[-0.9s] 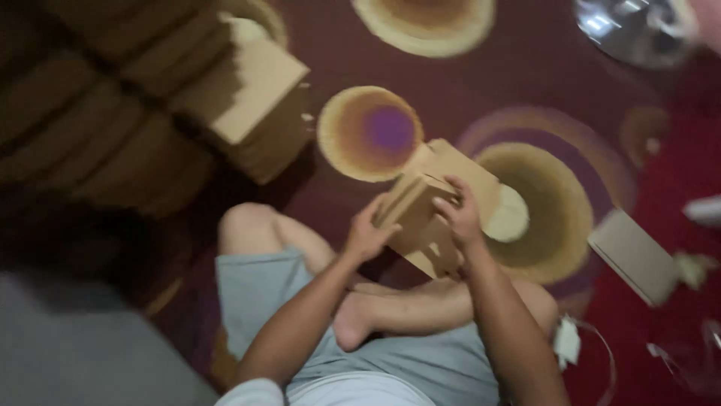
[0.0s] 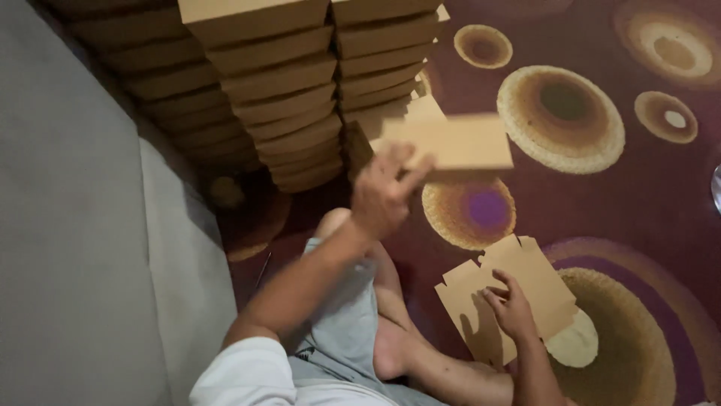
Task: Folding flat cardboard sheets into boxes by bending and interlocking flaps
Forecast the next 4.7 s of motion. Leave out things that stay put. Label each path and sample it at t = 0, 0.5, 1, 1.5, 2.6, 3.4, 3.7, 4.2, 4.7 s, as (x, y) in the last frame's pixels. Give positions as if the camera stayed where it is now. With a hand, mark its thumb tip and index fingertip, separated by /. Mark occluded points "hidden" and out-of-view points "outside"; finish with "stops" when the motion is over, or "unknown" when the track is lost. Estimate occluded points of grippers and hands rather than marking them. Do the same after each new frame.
folded brown cardboard box: (448, 147) (412, 116) (405, 128) (414, 112) stops
flat die-cut cardboard sheet: (509, 299) (509, 299) (506, 295) (500, 294) (473, 272) (463, 256) stops
left hand: (396, 180)/(430, 156) (384, 143)/(406, 125) (393, 157)/(401, 124) (439, 319)/(443, 299) (432, 288)/(428, 285) (430, 270)/(423, 251) (429, 271)/(423, 257) (431, 269)/(425, 255) (422, 263)/(424, 240)
right hand: (486, 290)/(493, 272) (487, 304)/(491, 290) (450, 330)/(469, 296) (451, 333)/(468, 295) (437, 312)/(434, 309) (489, 299)/(503, 299) (490, 306)/(508, 298) (494, 305)/(506, 297) (496, 311)/(506, 303)

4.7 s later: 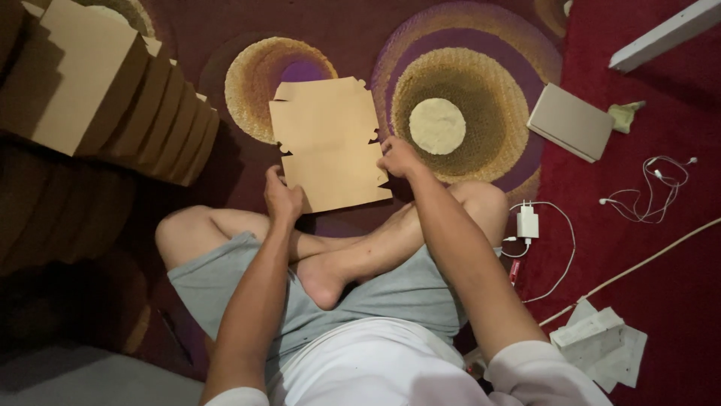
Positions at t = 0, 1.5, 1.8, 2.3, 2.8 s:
left hand: (295, 188)/(278, 167) (324, 189)/(314, 172) (311, 189)/(306, 165) (307, 172)/(298, 163) (301, 169)/(293, 163)
right hand: (380, 167)/(383, 153) (363, 153)/(366, 146) (361, 160)/(368, 147) (360, 162)/(363, 146) (364, 161)/(354, 141)

